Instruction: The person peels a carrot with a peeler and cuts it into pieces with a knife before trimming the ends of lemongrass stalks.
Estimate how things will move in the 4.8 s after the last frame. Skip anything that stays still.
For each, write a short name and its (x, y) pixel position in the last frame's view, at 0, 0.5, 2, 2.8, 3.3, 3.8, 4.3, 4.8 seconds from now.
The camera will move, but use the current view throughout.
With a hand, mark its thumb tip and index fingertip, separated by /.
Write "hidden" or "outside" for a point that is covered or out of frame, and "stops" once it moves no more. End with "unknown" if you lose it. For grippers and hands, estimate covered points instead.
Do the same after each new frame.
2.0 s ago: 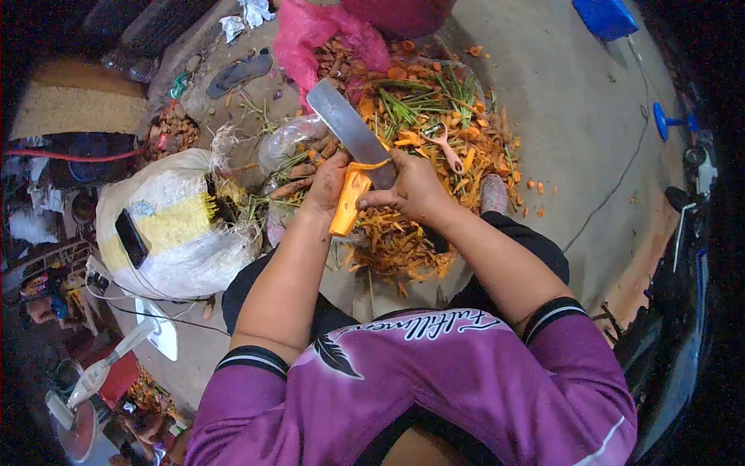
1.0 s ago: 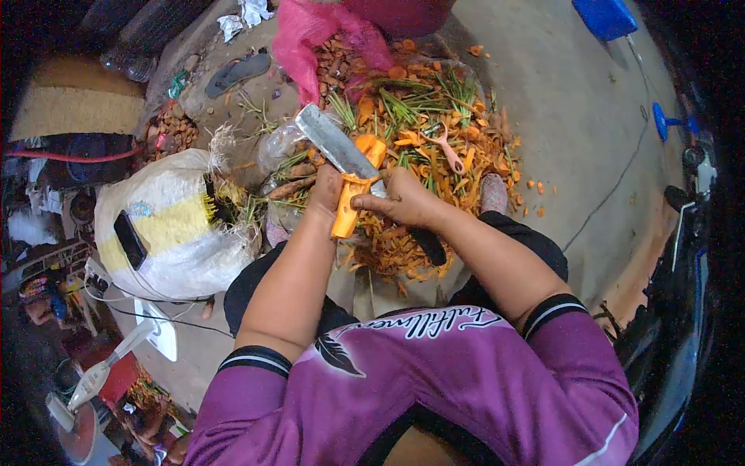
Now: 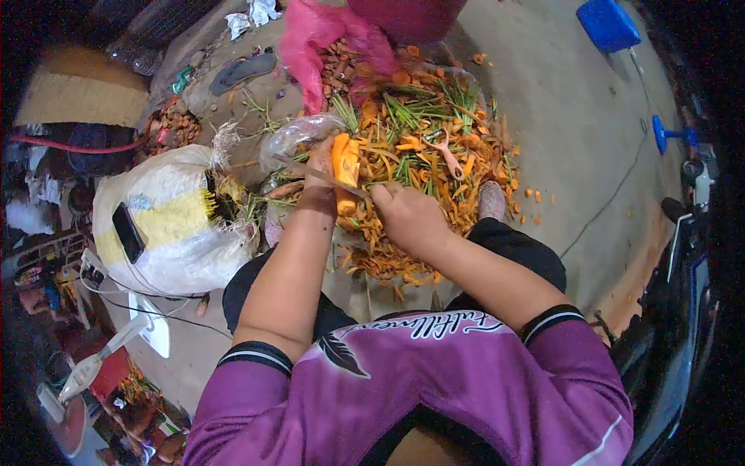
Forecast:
peeled carrot: (345, 172) (347, 176) (358, 190) (361, 190) (339, 172) (340, 165) (347, 174) (344, 173)
large knife with black handle: (343, 186) (342, 180) (365, 170) (357, 190) (376, 145) (350, 205) (345, 191) (354, 188)
left hand: (327, 133)/(345, 133) (332, 143)/(351, 142) (345, 139)/(365, 137) (359, 145)/(380, 145) (320, 127)/(345, 131) (321, 121)/(351, 130) (322, 133)/(355, 132) (330, 138)/(346, 139)
right hand: (389, 208)/(386, 199) (384, 200)/(377, 184) (368, 213)/(374, 189) (356, 227)/(364, 207) (383, 183)/(393, 167) (391, 218)/(388, 205) (381, 206)/(381, 197) (380, 204)/(383, 190)

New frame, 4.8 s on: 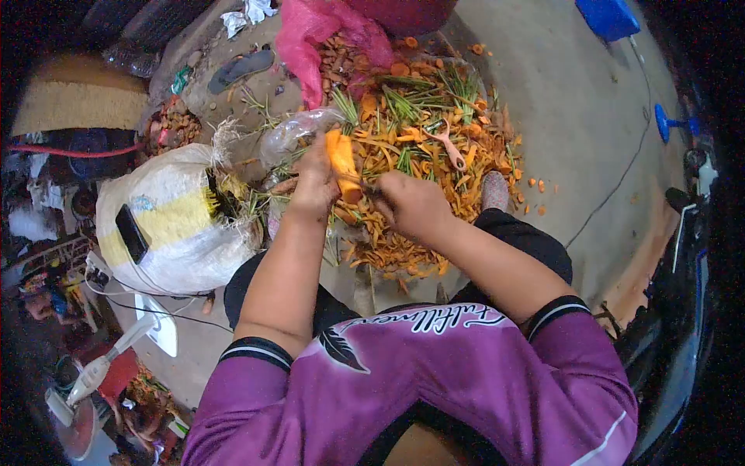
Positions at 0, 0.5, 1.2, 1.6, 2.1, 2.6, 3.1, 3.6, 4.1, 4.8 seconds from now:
peeled carrot: (343, 165) (354, 175) (373, 166) (374, 168) (363, 168) (359, 160) (391, 4) hidden hidden hidden
large knife with black handle: (353, 181) (388, 148) (386, 151) (384, 158) (370, 154) (421, 115) (547, 141) (545, 167) (381, 146) (387, 143)
unpeeled carrot with green stalks: hidden hidden hidden hidden hidden hidden hidden (324, 160) (324, 160) (317, 117)
left hand: (328, 132)/(345, 132) (344, 128)/(374, 128) (379, 155)/(386, 128) (361, 141)/(384, 130) (353, 136)/(376, 130) (351, 128)/(371, 118) outside (328, 50)/(329, 49) (326, 163)/(321, 168) (324, 128)/(310, 118)
right hand: (379, 196)/(382, 181) (368, 183)/(379, 165) (364, 194)/(379, 179) (363, 191)/(369, 182) (357, 194)/(366, 189) (384, 159)/(389, 146) (418, 158)/(427, 144) (445, 148)/(447, 145) (422, 182)/(420, 166) (426, 182)/(419, 167)

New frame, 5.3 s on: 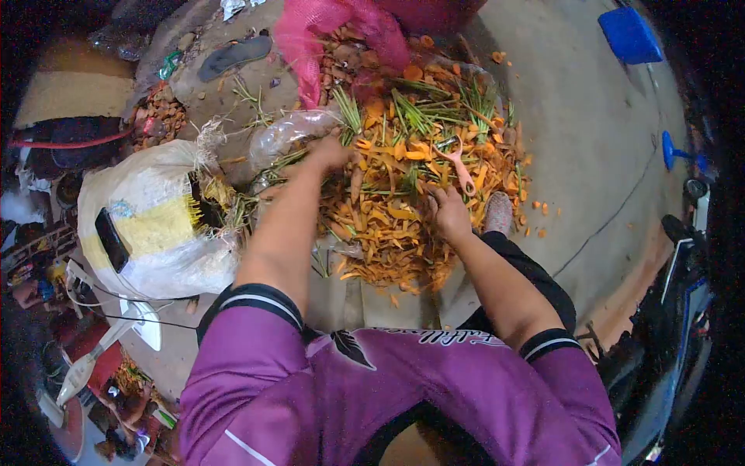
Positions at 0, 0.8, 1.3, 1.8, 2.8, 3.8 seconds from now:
large knife with black handle: (410, 195) (511, 309) stops
pink vegetable peeler: (460, 167) (457, 138) (412, 185) (439, 140) (444, 183) (450, 185)
unpeeled carrot with green stalks: (333, 144) (304, 148) (393, 210) (444, 159) (415, 224) (422, 197)
left hand: (350, 154)/(339, 144) (285, 161)/(285, 141) (405, 226)/(398, 204) (436, 210)/(425, 192) (420, 258)/(426, 212) (396, 204)/(419, 214)
right hand: (432, 201)/(433, 186) (467, 160)/(477, 155) (430, 234)/(447, 208) (437, 166)/(444, 162) (475, 163)/(475, 162) (472, 178)/(468, 174)

